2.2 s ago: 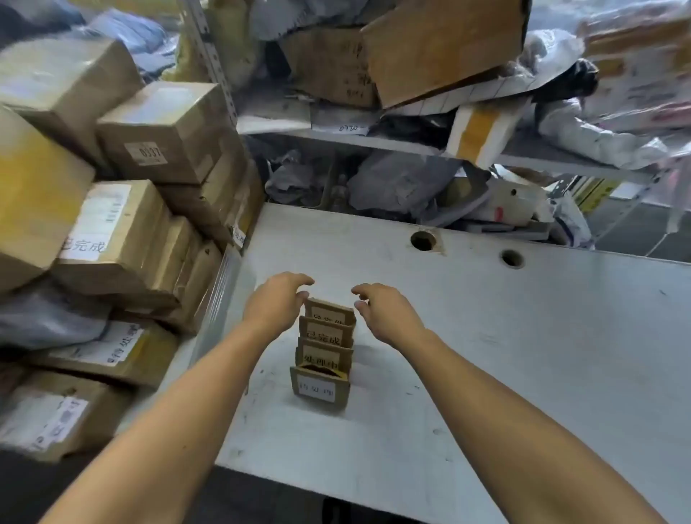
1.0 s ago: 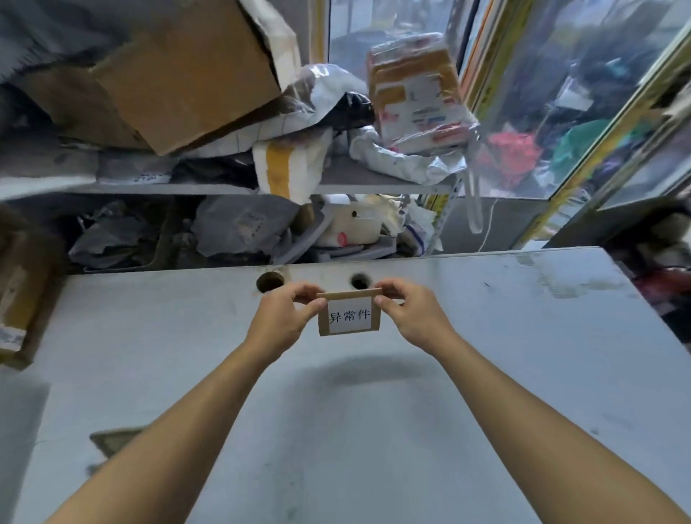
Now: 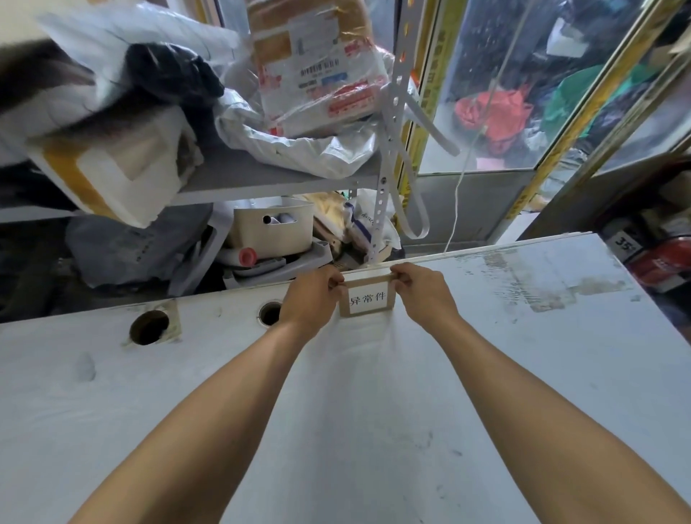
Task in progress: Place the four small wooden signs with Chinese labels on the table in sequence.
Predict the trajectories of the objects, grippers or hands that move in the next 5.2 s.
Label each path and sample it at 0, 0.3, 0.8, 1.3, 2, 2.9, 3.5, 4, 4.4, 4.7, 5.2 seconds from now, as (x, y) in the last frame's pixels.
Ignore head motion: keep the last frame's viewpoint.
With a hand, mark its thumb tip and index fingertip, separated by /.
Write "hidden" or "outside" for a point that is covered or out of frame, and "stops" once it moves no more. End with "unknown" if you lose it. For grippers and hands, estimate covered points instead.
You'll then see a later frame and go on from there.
small brown sign labeled 已完成: outside outside outside outside outside (264, 337) (271, 299) (294, 298) (306, 302) (310, 301) (324, 296)
left hand: (339, 286)/(341, 281) (337, 287)/(338, 274) (224, 336)/(223, 323) outside outside (194, 365)/(193, 336) (215, 343)/(217, 326) (228, 340)/(230, 325) (247, 330)/(251, 316) (258, 327)/(262, 314) (318, 283)/(322, 265)
right hand: (400, 279)/(392, 267) (405, 285)/(400, 269) (293, 313)/(285, 290) outside outside (287, 323)/(280, 321) (291, 280)/(289, 277) (317, 277)/(312, 279) (332, 278)/(322, 281) (331, 283)/(321, 279) (373, 283)/(359, 276)

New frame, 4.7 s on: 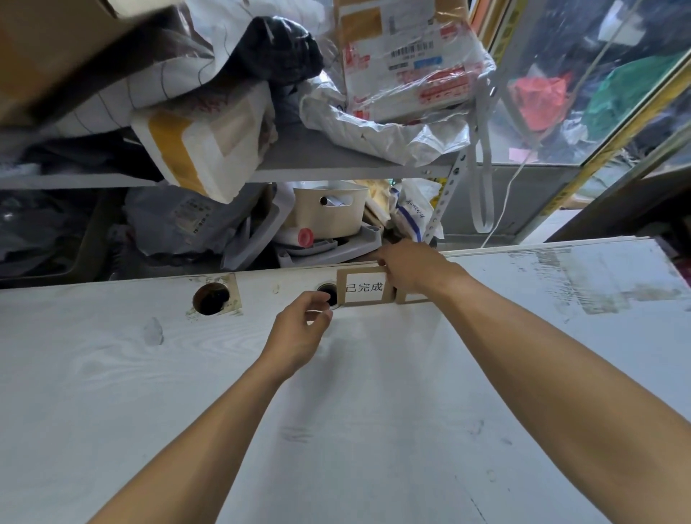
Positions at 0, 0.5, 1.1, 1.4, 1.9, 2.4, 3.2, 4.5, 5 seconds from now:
small brown sign labeled 异常件: (411, 295) (423, 286) (471, 279) (469, 279) (478, 275) stops
small brown sign labeled 已完成: (365, 285) (386, 282) (343, 274) (340, 273) (369, 284) stops
small brown sign labeled 处理中: outside outside outside outside outside outside outside (273, 295) (279, 295)
left hand: (326, 308)/(328, 295) (387, 269)/(390, 252) (405, 270)/(408, 251) (402, 277)/(405, 260) (341, 279)/(339, 251) outside outside (234, 289)/(238, 287) (232, 295)/(235, 284)
right hand: (392, 270)/(381, 266) (435, 273)/(419, 265) (491, 264)/(475, 262) (494, 272)/(470, 255) (399, 281)/(384, 257) (29, 479)/(25, 420) outside (293, 279)/(286, 288) (307, 290)/(290, 279)

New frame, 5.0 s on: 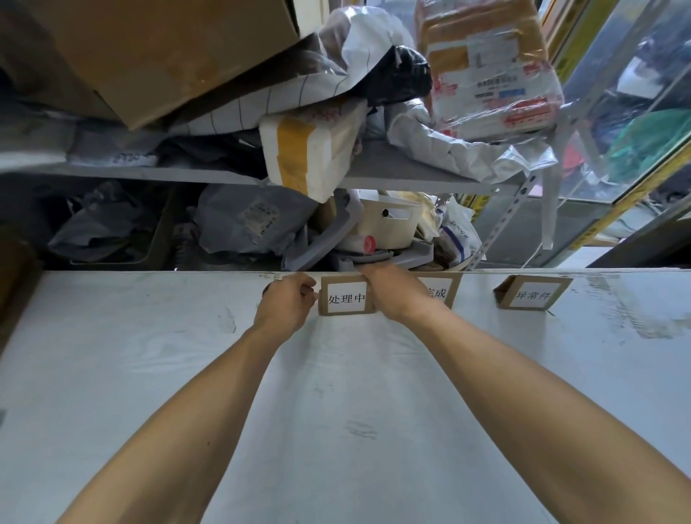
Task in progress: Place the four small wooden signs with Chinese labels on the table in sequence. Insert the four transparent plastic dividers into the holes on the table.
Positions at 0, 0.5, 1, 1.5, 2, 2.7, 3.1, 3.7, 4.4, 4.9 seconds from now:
small brown sign labeled 待处理: outside outside outside outside (183, 366) (235, 294) (232, 293) stops
left hand: (309, 290)/(309, 280) (225, 324)/(227, 312) (11, 504)/(21, 485) outside (125, 381)/(127, 373) (203, 297)/(209, 292) (201, 299)/(206, 292) (150, 299)/(146, 286) outside outside
right hand: (380, 290)/(362, 280) (274, 328)/(265, 300) outside outside (178, 354)/(181, 334) (252, 284)/(248, 273) (252, 286)/(247, 267) (202, 290)/(196, 261) outside outside

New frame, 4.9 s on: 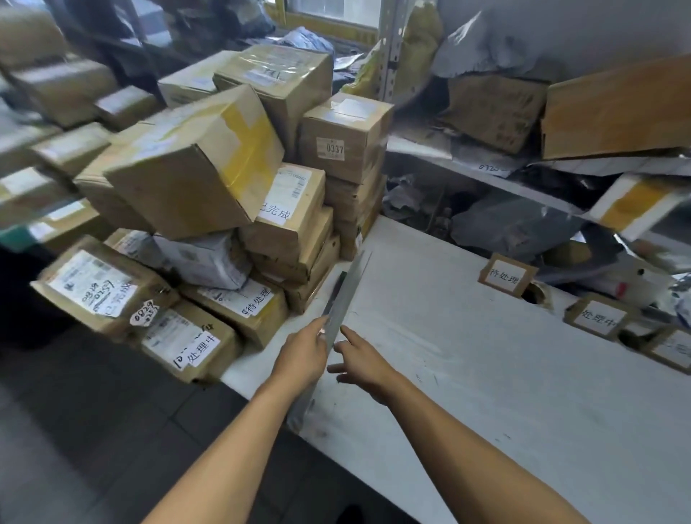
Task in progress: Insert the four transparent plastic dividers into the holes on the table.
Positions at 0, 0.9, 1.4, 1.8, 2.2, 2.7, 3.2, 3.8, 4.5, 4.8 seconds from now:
clear plastic divider with dark strip: (328, 330) (532, 313) (556, 357) (553, 356) (554, 355) (546, 353) stops
clear plastic divider with dark strip: hidden hidden hidden hidden hidden hidden hidden (328, 327) (490, 349) (540, 440)
left hand: (321, 333)/(328, 312) (539, 334)/(542, 303) (580, 380)/(576, 347) (576, 376)/(576, 345) (583, 375)/(572, 340) (556, 352)/(542, 320) (376, 315)/(372, 289) (318, 332)/(329, 309) (486, 381)/(484, 334) (545, 464)/(539, 408)
right hand: (339, 340)/(338, 322) (561, 275)/(553, 272) (579, 323)/(579, 310) (576, 320)/(573, 308) (572, 323)/(573, 315) (585, 313)/(597, 300) (405, 330)/(411, 308) (331, 337)/(335, 326) (513, 307)/(497, 311) (553, 398)/(542, 403)

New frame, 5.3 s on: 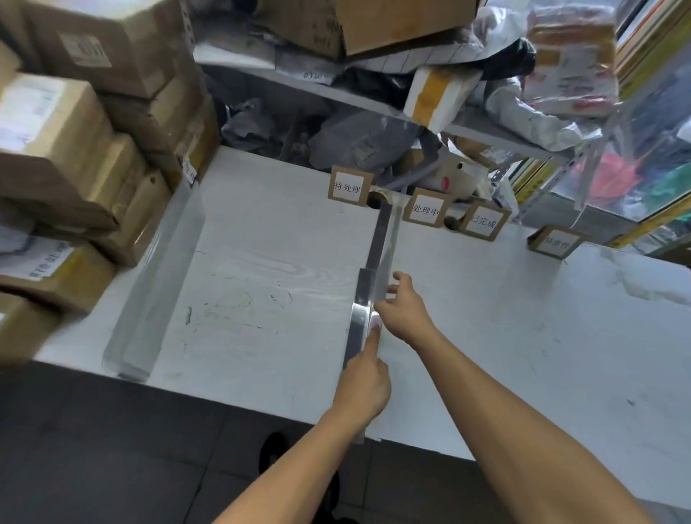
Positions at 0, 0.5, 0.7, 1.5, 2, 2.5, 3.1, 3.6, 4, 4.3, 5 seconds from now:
clear plastic divider with dark strip: (363, 340) (365, 339) (366, 339) (363, 319) stops
clear plastic divider with dark strip: hidden hidden hidden hidden hidden (143, 255) (261, 115) (479, 213) (477, 267) (470, 269) (467, 273)
left hand: (381, 354)/(375, 314) (383, 355)/(380, 318) (392, 361)/(381, 320) (356, 311)/(345, 281) (147, 272)/(120, 248) (123, 260)/(130, 230) (248, 152)/(253, 114) (501, 238)/(504, 198) (493, 280)/(489, 251) (483, 285)/(479, 258) (487, 286)/(477, 259)
right hand: (375, 301)/(394, 273) (378, 295)/(388, 275) (378, 298)/(391, 275) (363, 261)/(377, 241) (187, 266)/(202, 244) (136, 260)/(156, 255) (304, 116)/(291, 129) (503, 177)/(490, 175) (490, 234)/(480, 228) (483, 241)/(471, 241) (480, 244)/(467, 240)

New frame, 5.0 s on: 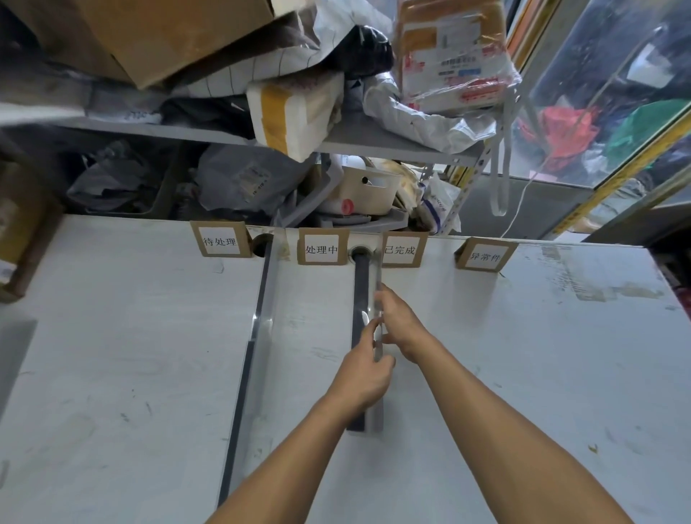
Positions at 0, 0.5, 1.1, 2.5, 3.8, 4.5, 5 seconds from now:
clear plastic divider with dark strip: (366, 333) (368, 336) (351, 329) stops
clear plastic divider with dark strip: hidden hidden hidden outside (306, 442) (336, 474) (342, 478)
left hand: (388, 351)/(377, 312) (401, 352)/(380, 314) (352, 331)/(335, 293) outside (338, 486)/(326, 420) (362, 519)/(352, 448) outside/(364, 453)
right hand: (377, 292)/(368, 284) (377, 298)/(382, 291) (354, 281)/(375, 254) outside (324, 372)/(336, 343) (352, 415)/(370, 381) (356, 419)/(373, 362)

